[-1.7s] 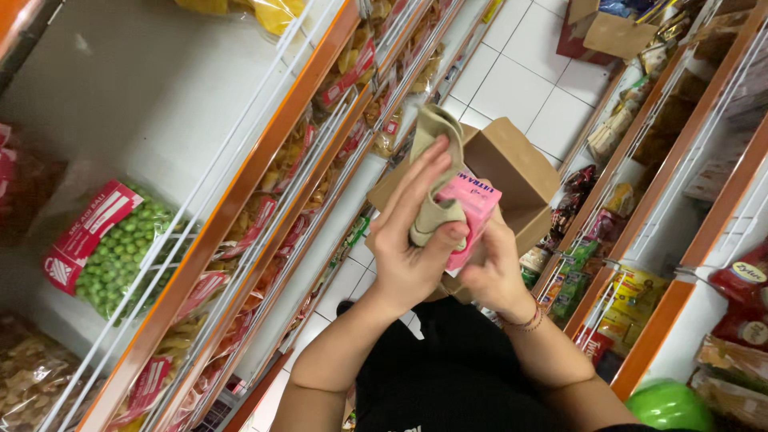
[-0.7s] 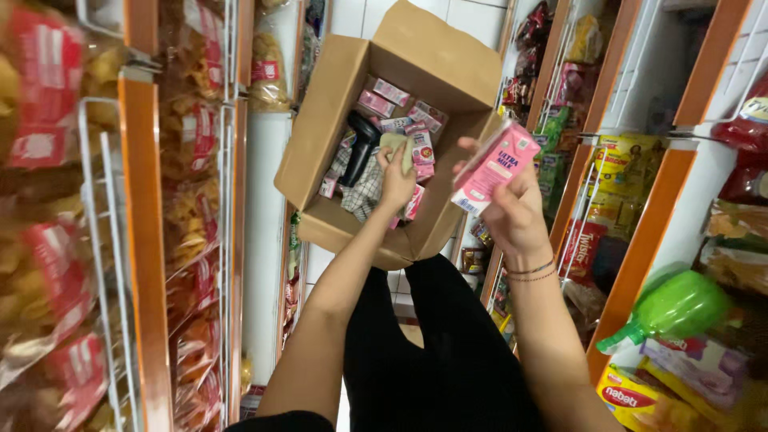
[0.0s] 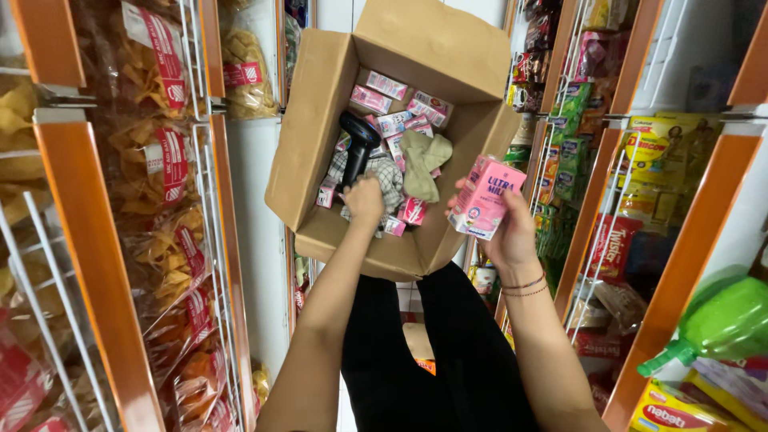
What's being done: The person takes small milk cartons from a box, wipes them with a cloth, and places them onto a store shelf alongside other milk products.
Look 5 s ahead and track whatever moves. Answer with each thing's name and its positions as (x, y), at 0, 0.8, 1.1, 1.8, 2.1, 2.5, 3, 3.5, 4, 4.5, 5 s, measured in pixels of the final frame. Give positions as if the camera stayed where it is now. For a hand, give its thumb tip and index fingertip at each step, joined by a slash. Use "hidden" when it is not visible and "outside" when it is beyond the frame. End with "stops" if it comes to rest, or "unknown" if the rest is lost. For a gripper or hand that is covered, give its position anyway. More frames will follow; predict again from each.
pink Ultra Milk carton: (486, 198) (465, 267) (452, 310) (405, 376) (437, 328) (352, 361) (428, 303) (479, 379) (499, 190) (465, 146) (463, 123)
white checkered cloth: (379, 187) (416, 322) (344, 347) outside outside outside outside (361, 324) (395, 193) (391, 186) (391, 186)
black barcode scanner: (358, 144) (358, 144) (358, 144) (358, 144) (358, 144) (358, 144) (358, 144) (358, 144) (358, 144) (364, 131) (373, 164)
left hand: (373, 187)/(370, 173) (468, 368)/(423, 296) (413, 402)/(381, 371) outside/(286, 421) outside outside outside (388, 335)/(379, 303) (416, 190)/(377, 177) (378, 157)/(348, 140) (403, 195)/(377, 172)
right hand: (509, 188)/(477, 166) (444, 269)/(414, 230) (498, 295)/(445, 253) (424, 417)/(392, 303) (491, 346)/(410, 258) (433, 414)/(355, 313) (423, 339)/(394, 237) (385, 398)/(494, 346) (463, 226)/(498, 147) (447, 157)/(464, 113) (445, 126)/(462, 91)

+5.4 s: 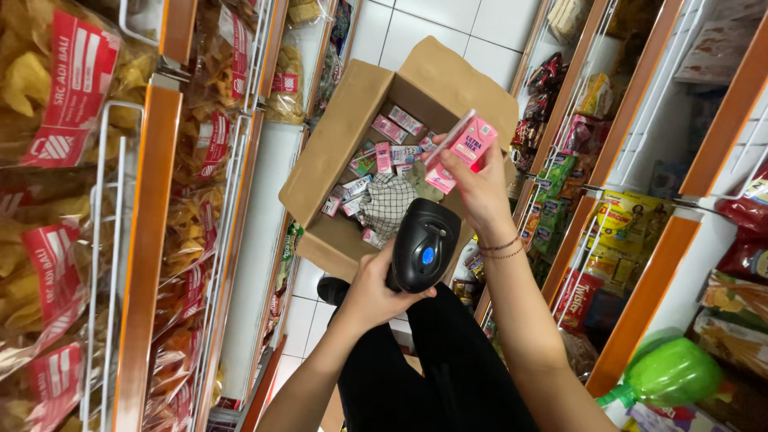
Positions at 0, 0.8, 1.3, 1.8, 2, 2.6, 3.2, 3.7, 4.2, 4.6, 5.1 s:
pink Ultra Milk carton: (460, 152) (481, 180) (411, 218) outside outside hidden hidden hidden hidden hidden hidden
black barcode scanner: (422, 246) (389, 162) (360, 172) stops
left hand: (437, 291)/(423, 244) (391, 197)/(381, 159) (402, 282)/(378, 235) outside outside unknown
right hand: (444, 153)/(459, 130) (463, 178)/(490, 153) (425, 224)/(426, 175) outside outside unknown

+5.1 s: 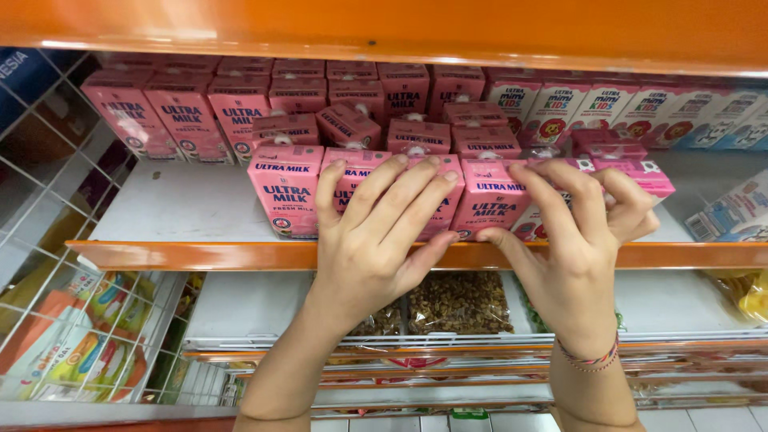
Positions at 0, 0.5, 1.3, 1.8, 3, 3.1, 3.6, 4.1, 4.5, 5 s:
pink Ultra Milk carton: (490, 198) (488, 196) (429, 174) stops
left hand: (449, 232)/(445, 176) (443, 219)/(449, 176) (469, 274)/(494, 253) outside outside outside outside outside outside outside
right hand: (481, 233)/(516, 174) (472, 228)/(505, 181) (513, 264)/(553, 230) outside outside outside outside outside outside outside

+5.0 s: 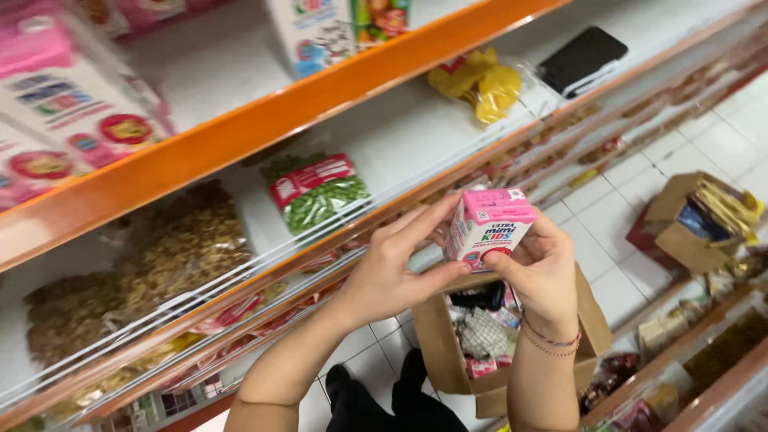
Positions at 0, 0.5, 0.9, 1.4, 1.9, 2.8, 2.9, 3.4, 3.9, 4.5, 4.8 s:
pink and white Mimi Kids carton: (488, 228) (273, 136) (103, 109) (39, 92) (24, 87) (84, 92) (85, 93) (79, 94) hidden hidden hidden
pink and white Mimi Kids carton: (78, 90) (78, 90) (78, 90) outside outside (12, 12) (12, 12) (12, 12) hidden hidden hidden
left hand: (465, 274)/(459, 191) (136, 197)/(32, 143) (0, 172)/outside outside outside (28, 167)/outside (36, 161)/outside (231, 216)/(192, 170) (527, 288)/(560, 250) (517, 331)/(528, 322) (503, 334)/(504, 332)
right hand: (487, 255)/(495, 209) (280, 184)/(320, 88) (137, 154)/(103, 59) (76, 129)/outside (48, 126)/outside (86, 114)/(48, 53) (87, 115)/(41, 51) (258, 151)/(253, 97) (565, 278)/(585, 258) (560, 346)/(566, 338) (550, 344)/(555, 337)

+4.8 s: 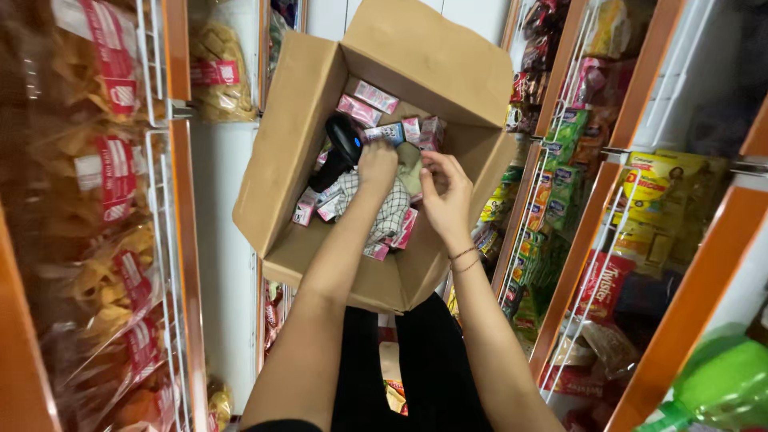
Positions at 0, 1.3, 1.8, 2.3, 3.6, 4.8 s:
pale green cloth: (409, 167) (409, 167) (414, 167) (419, 167) outside hidden
pink and white Mimi Kids carton: hidden hidden (429, 164) (478, 187) outside outside
left hand: (390, 156)/(390, 150) (389, 164)/(404, 153) (424, 174)/(432, 133) (411, 184)/(413, 167) outside outside
right hand: (425, 169)/(423, 155) (421, 171)/(420, 156) (414, 182)/(419, 156) (465, 186)/(469, 171) outside outside

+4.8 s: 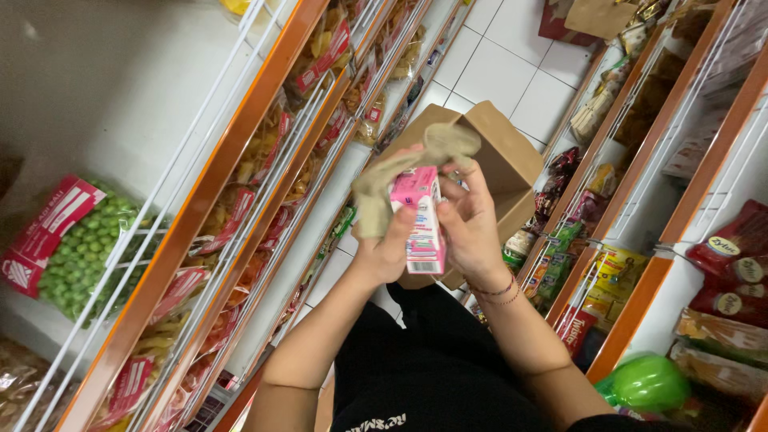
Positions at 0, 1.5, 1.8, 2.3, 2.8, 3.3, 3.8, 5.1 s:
pale green cloth: (396, 178) (498, 180) (495, 184) (495, 184) (495, 184) hidden hidden hidden
white checkered cloth: (471, 180) (471, 180) (471, 190) (505, 174) (632, 146) (704, 159) (766, 168) (722, 172)
pink and white Mimi Kids carton: (420, 221) (553, 223) (540, 230) (540, 234) (521, 222) (544, 217) (578, 210) (581, 209)
left hand: (406, 211)/(409, 162) (486, 210)/(480, 178) (453, 218)/(448, 184) (459, 205)/(451, 191) (524, 245)/(526, 200) (532, 258)/(557, 217) (535, 246)/(541, 206) (526, 224)/(522, 191)
right hand: (443, 205)/(437, 177) (557, 229)/(554, 208) (542, 232)/(535, 222) (543, 233)/(542, 213) (513, 237)/(499, 208) (517, 239)/(532, 190) (582, 224)/(547, 173) (553, 229)/(582, 175)

